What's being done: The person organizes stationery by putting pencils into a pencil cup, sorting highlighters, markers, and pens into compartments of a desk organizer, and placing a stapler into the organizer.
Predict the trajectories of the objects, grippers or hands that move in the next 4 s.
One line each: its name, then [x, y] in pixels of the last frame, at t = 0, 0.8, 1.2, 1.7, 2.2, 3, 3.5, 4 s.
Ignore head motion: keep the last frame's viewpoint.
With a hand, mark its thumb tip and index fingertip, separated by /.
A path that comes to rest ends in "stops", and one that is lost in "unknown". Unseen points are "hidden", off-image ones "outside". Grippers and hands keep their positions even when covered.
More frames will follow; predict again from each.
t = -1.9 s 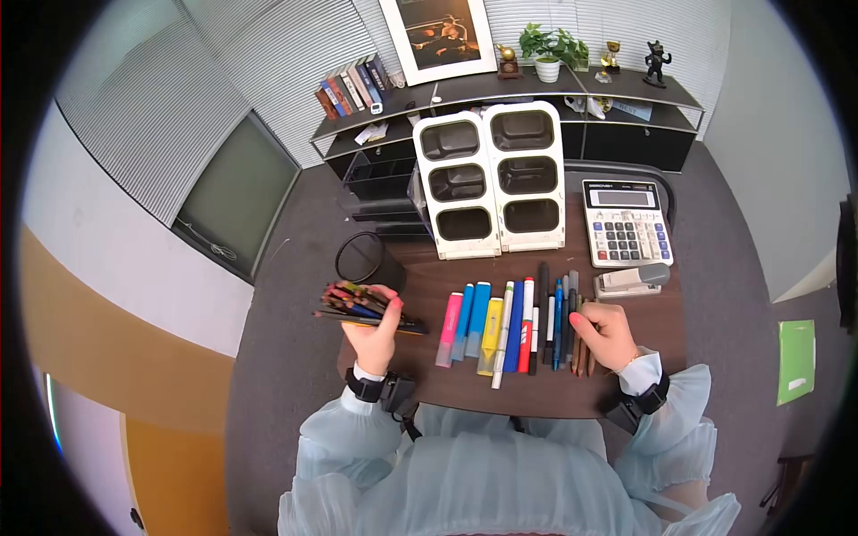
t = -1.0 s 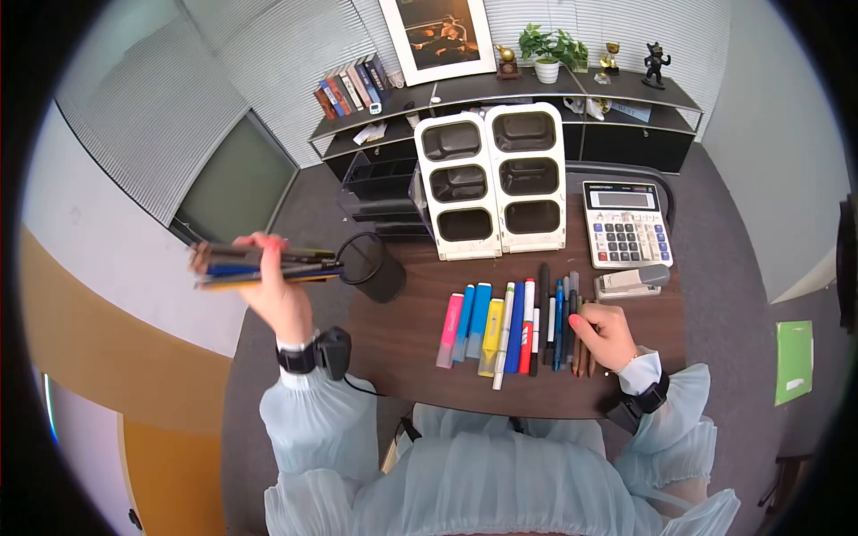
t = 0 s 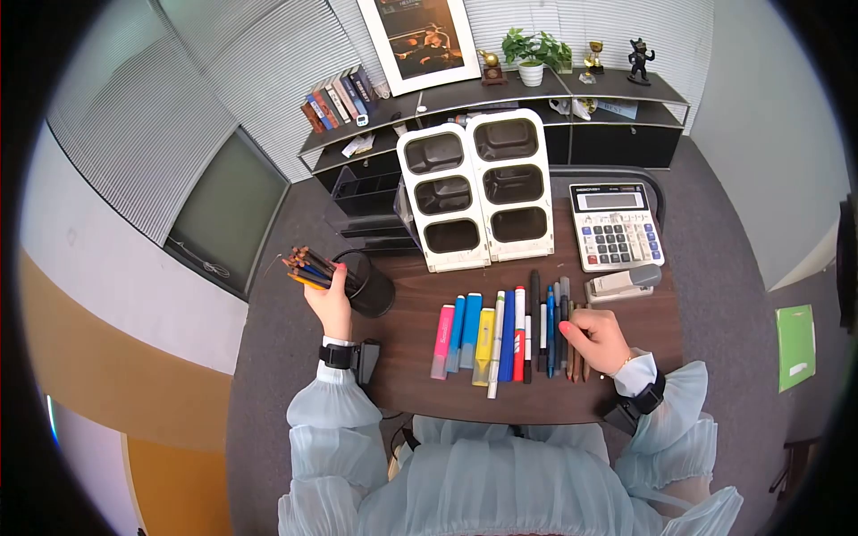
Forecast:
bunch of colored pencils: [322, 272] [327, 274] [340, 263] stops
pink and blue highlighters: [449, 339] [449, 339] [449, 339] [445, 328] [441, 316] [445, 319] [409, 301] [416, 309]
yellow and blue highlighters: [479, 340] [479, 340] [479, 340] [479, 337] [448, 337] [448, 333] [396, 312] [401, 325]
left hand: [341, 265]/[331, 261] [340, 266]/[323, 254] [334, 294]/[309, 287] [484, 351]/[450, 295] [442, 365]/[425, 295] [431, 345]/[434, 303] [432, 319]/[421, 295] [432, 323]/[412, 291]

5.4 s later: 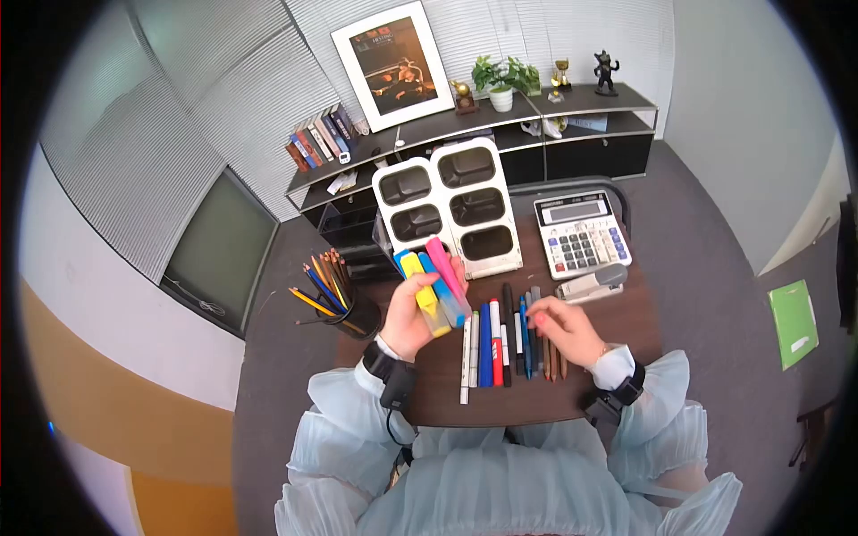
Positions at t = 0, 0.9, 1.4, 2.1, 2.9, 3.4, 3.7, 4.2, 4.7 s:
pink and blue highlighters: [444, 279] [432, 294] [430, 267] [398, 204] [393, 199] stops
yellow and blue highlighters: [420, 289] [426, 312] [434, 313] [438, 314] [427, 305] [411, 255] [405, 198] [413, 190] [405, 183]
left hand: [436, 278]/[451, 256] [425, 303]/[437, 284] [427, 300]/[442, 286] [433, 303]/[446, 289] [404, 289]/[437, 284] [396, 293]/[446, 288] [398, 290]/[447, 291] stops
right hand: [531, 323]/[532, 322] [443, 328]/[456, 330] [450, 280]/[449, 301] [403, 190]/[398, 226] [428, 342]/[439, 331] [418, 266]/[416, 282] [406, 197]/[402, 226] [408, 181]/[413, 209] [398, 165]/[405, 189]

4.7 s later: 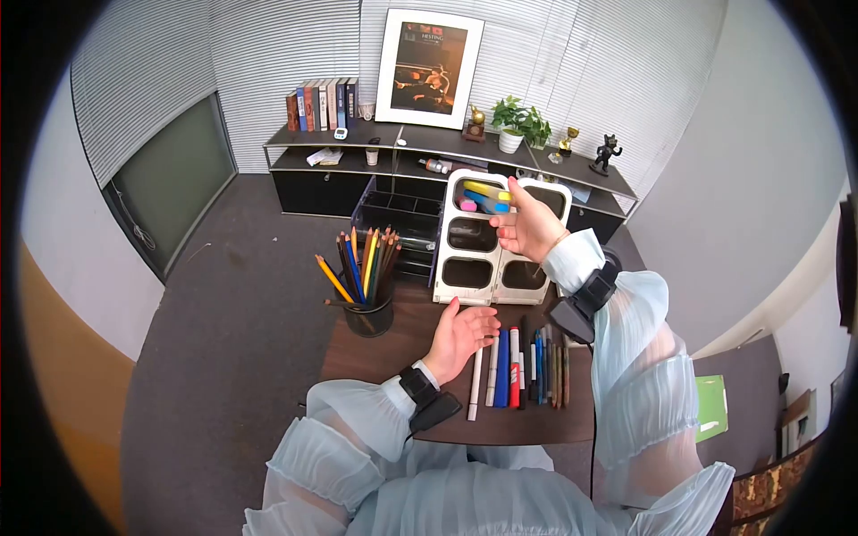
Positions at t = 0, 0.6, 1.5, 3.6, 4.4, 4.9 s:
bunch of white, blue and red markers: [499, 370] [499, 370] [488, 368] [540, 211] stops
left hand: [453, 298]/[495, 313] [441, 294]/[475, 308] [435, 289]/[465, 303] [451, 295]/[477, 309] [450, 296]/[476, 309] unknown
right hand: [511, 180]/[497, 203] [512, 348]/[495, 337] [494, 352]/[491, 345] [537, 217]/[548, 184] [555, 216]/[569, 175] [556, 212]/[566, 174]

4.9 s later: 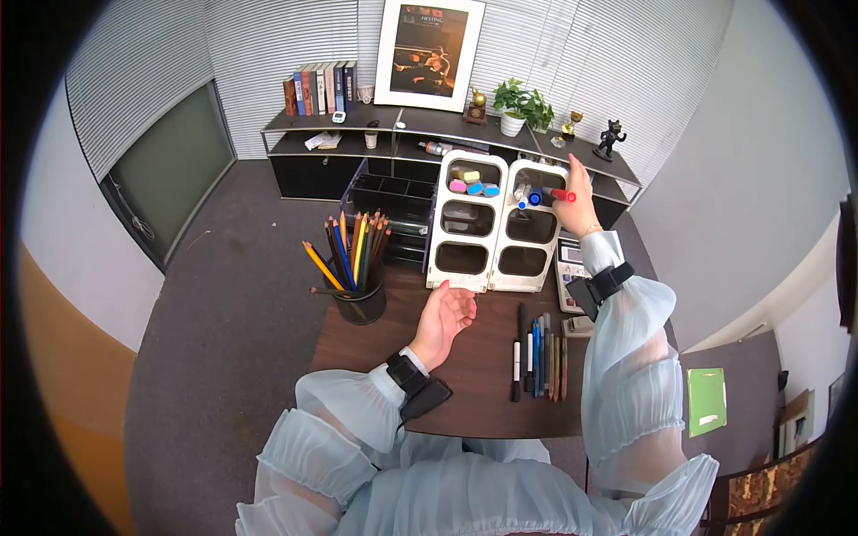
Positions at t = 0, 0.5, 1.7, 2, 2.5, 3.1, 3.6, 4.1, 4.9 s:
bunch of black and white pens: [523, 355] [523, 355] [523, 355] [523, 355] [520, 358] [487, 356] [512, 287] [497, 299] [499, 306]
right hand: [556, 197]/[567, 156] [566, 187]/[580, 151] [548, 330]/[527, 323] [535, 348]/[514, 344] [531, 352]/[513, 350] [490, 356]/[487, 351] [494, 281]/[491, 284] [484, 285]/[483, 285] [508, 295]/[511, 283]

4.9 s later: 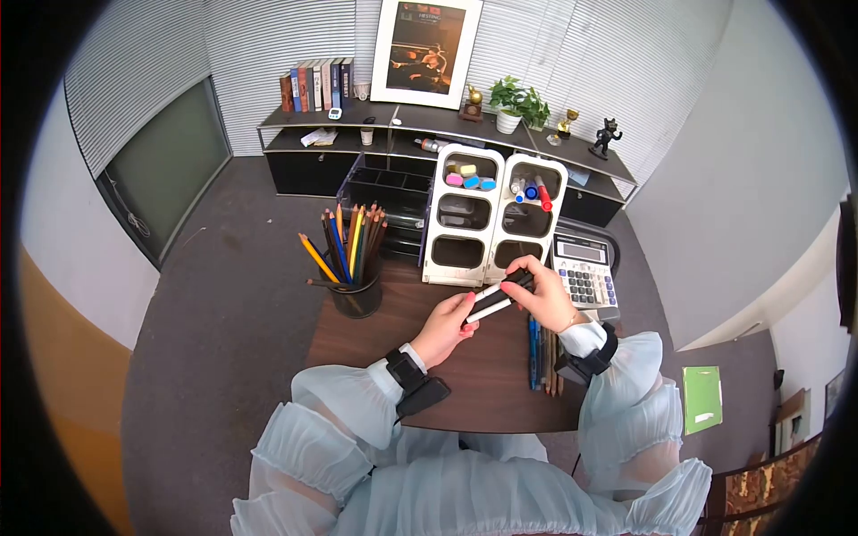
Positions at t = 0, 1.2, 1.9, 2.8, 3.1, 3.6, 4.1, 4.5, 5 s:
bunch of black and white pens: [496, 297] [522, 221] stops
bunch of blue and gray pens: [538, 352] [538, 352] [538, 352] [500, 319] [489, 261] [469, 229] [461, 222] stops
bunch of brown pencils: [554, 362] [554, 362] [554, 362] [554, 362] [554, 362] [554, 362] [554, 362] [546, 364] [484, 341]
left hand: [471, 294]/[483, 305] [458, 283]/[474, 297] [461, 287]/[475, 301] [448, 281]/[461, 292] unknown
right hand: [504, 288]/[508, 275] [530, 245]/[523, 230] [551, 325]/[532, 320] [516, 319]/[510, 307] [488, 289]/[480, 298] [486, 213]/[448, 236] [531, 325]/[511, 309] [548, 352]/[539, 345] [504, 330]/[495, 322]

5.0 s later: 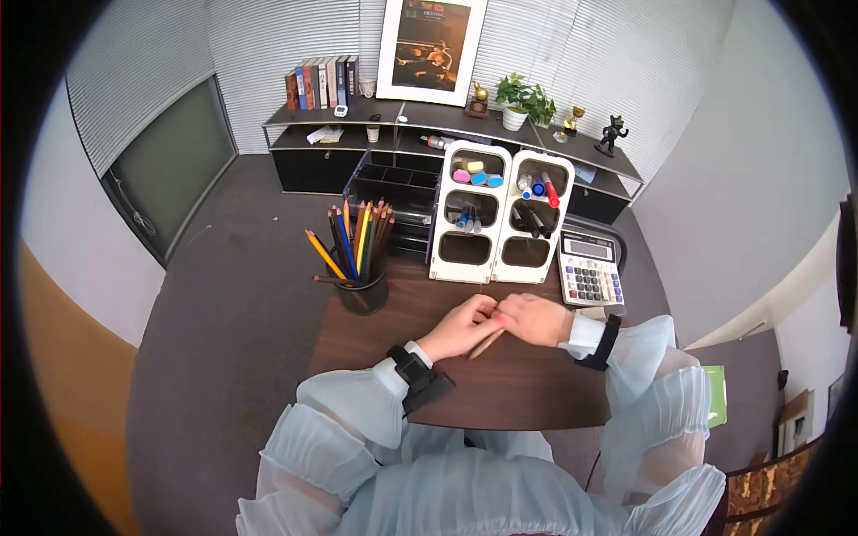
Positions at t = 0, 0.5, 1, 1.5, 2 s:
bunch of brown pencils: [491, 338] [469, 277] [467, 264] [468, 254] [468, 254]
left hand: [497, 317]/[496, 310] [473, 285]/[482, 290] [458, 265]/[476, 264] [459, 267]/[485, 278] [452, 264]/[471, 276]
right hand: [511, 327]/[502, 319] [524, 309]/[514, 284] [589, 344]/[593, 320] [604, 324]/[608, 303] [613, 325]/[618, 306]

